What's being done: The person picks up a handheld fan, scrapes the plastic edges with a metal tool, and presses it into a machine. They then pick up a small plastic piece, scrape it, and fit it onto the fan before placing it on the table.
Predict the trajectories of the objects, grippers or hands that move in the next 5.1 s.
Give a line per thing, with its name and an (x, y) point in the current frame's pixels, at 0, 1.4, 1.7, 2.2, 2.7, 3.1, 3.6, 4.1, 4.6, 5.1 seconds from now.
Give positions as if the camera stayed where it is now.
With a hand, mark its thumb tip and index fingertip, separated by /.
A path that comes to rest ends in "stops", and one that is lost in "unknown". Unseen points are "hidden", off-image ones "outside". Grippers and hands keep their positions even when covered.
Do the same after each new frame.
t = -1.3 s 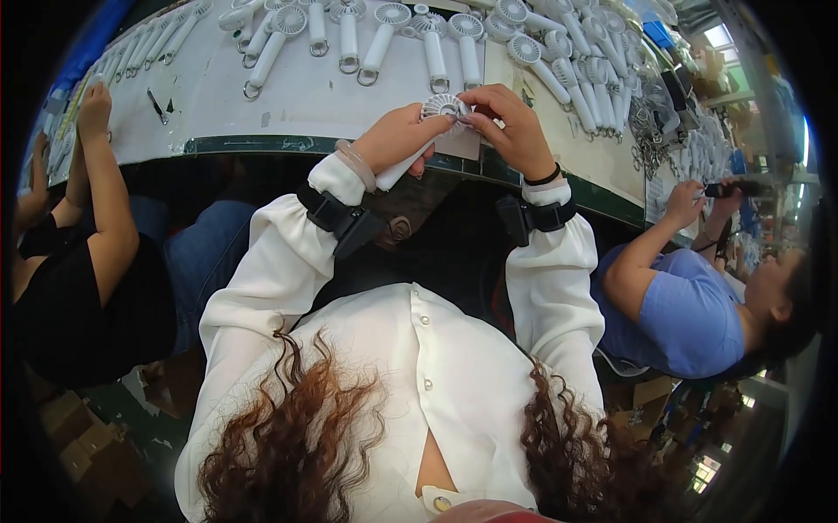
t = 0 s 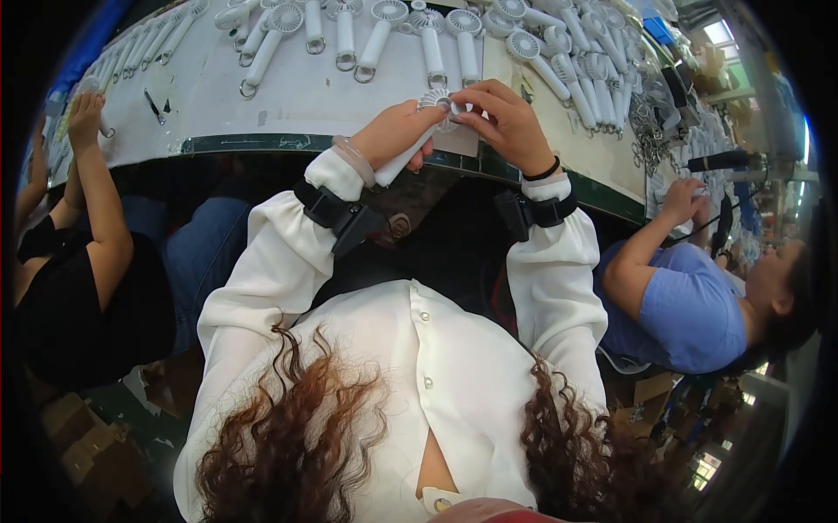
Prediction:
left hand: (441, 107)/(437, 131) (425, 113)/(435, 125) stops
right hand: (463, 117)/(456, 98) (457, 122)/(446, 106) (465, 121)/(443, 105) (468, 123)/(441, 103) (468, 122)/(440, 102) (467, 123)/(439, 107) (470, 122)/(436, 106) (468, 123)/(438, 108) stops

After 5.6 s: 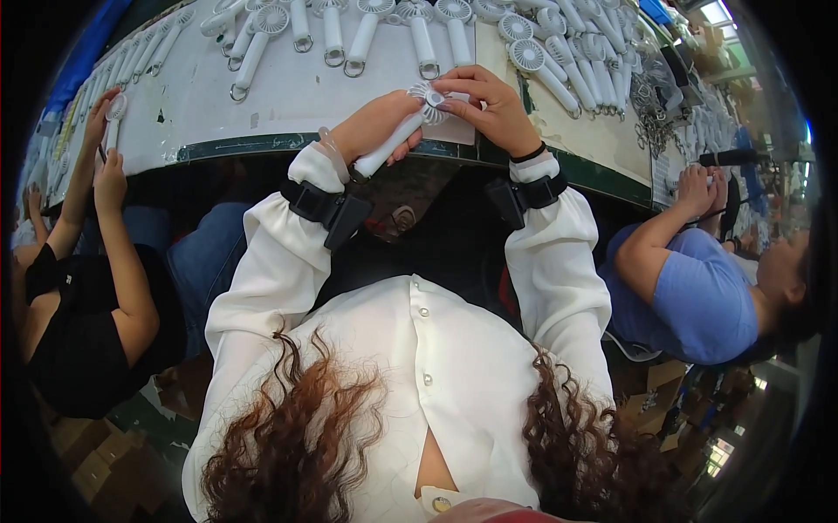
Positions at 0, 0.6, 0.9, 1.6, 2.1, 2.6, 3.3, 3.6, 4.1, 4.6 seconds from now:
left hand: (418, 97)/(420, 125) (420, 98)/(422, 127) (419, 100)/(420, 127) (431, 114)/(419, 125) (434, 120)/(419, 126) (435, 119)/(419, 127) (433, 120)/(427, 120) (432, 121)/(428, 119) (426, 111)/(426, 116) (409, 86)/(419, 118)
right hand: (447, 105)/(436, 91) (444, 108)/(433, 92) (443, 108)/(433, 93) (444, 113)/(436, 99) (448, 118)/(443, 106) (450, 119)/(446, 107) (451, 111)/(442, 87) (445, 109)/(441, 88) (437, 103)/(433, 82) (435, 83)/(425, 69)

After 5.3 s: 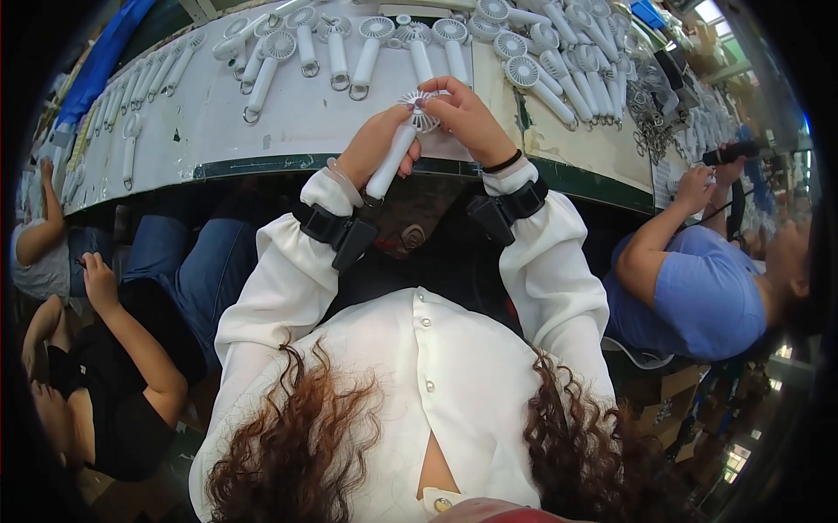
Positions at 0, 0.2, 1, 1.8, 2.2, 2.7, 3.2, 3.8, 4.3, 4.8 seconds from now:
white handheld fan: (402, 141) (406, 141) (406, 113) (403, 71) (423, 33) (412, 25) (411, 21) (403, 16) stops
left hand: (405, 106)/(417, 134) (407, 108)/(417, 135) (414, 81)/(422, 99) (423, 34)/(428, 45) (436, 52)/(411, 14) (420, 37)/outside (418, 32)/outside (409, 30)/outside (414, 30)/outside (407, 27)/(393, 14)
right hand: (423, 105)/(418, 90) (424, 106)/(418, 91) (426, 75)/(425, 57) (425, 23)/(418, 33) outside outside/(419, 2) outside/(450, 1) unknown

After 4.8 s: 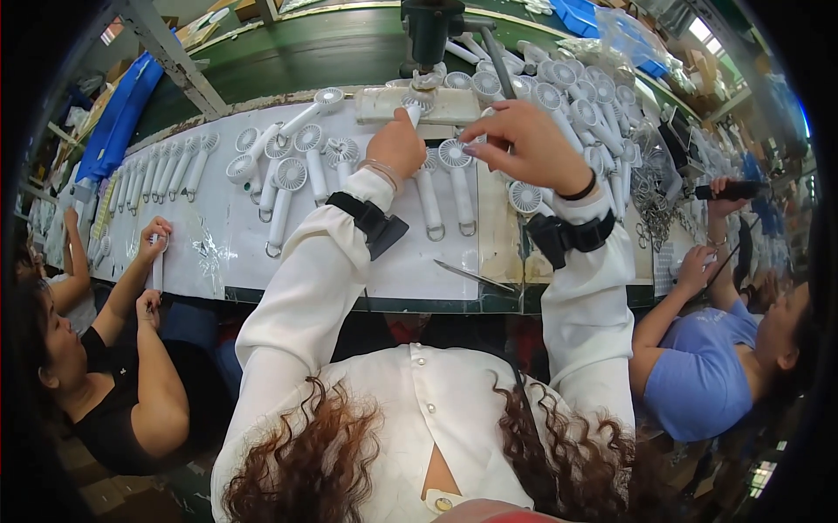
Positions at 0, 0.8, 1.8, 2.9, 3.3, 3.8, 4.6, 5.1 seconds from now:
white handheld fan: (409, 127) (405, 128) (414, 127) (417, 126) (402, 162) (440, 225) (418, 235) (397, 227)
metal press lever: (499, 65) (490, 71) (511, 28) (526, 19) hidden hidden hidden hidden
left hand: (411, 137)/(397, 123) (410, 134)/(394, 121) (416, 135)/(404, 119) (418, 134)/(403, 120) (407, 191)/(402, 161) (435, 255)/(432, 218) (419, 250)/(427, 231) (410, 239)/(399, 213)
right hand: (476, 148)/(470, 142) (469, 142)/(465, 138) (522, 5)/(504, 6) (566, 22)/(553, 3) outside (479, 202)/(469, 170) (465, 237)/(463, 214) (420, 284)/(423, 262)

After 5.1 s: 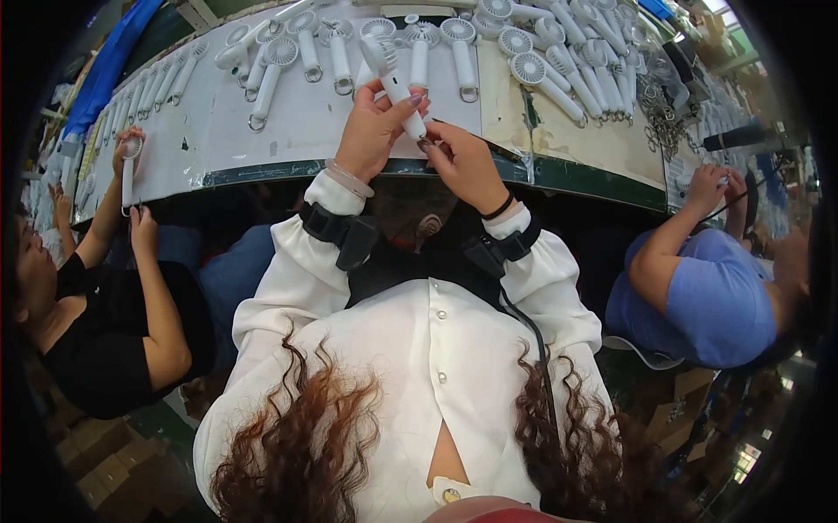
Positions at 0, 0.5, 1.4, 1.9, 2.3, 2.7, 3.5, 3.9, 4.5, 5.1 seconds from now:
white handheld fan: (395, 89) (419, 83) (407, 91) (402, 95) (364, 103) (378, 141) (395, 166) (387, 168) (378, 164) (367, 162)
metal scraping tool: hidden hidden (480, 125) (480, 125) (479, 109) (469, 114) (467, 102) (449, 133) (442, 141) (429, 125)
left hand: (410, 97)/(398, 80) (418, 103)/(421, 77) (407, 116)/(400, 91) (407, 120)/(407, 97) (388, 117)/(388, 88) (407, 147)/(407, 111) (407, 150)/(411, 124) (396, 152)/(402, 124) (391, 157)/(386, 130) (383, 147)/(373, 131)
right hand: (420, 151)/(423, 128) (435, 137)/(435, 131) (486, 131)/(489, 125) (485, 130)/(489, 125) (470, 124)/(470, 112) (449, 116)/(432, 109) (451, 114)/(437, 107) (452, 148)/(446, 136) (456, 161)/(440, 136) (442, 149)/(425, 123)

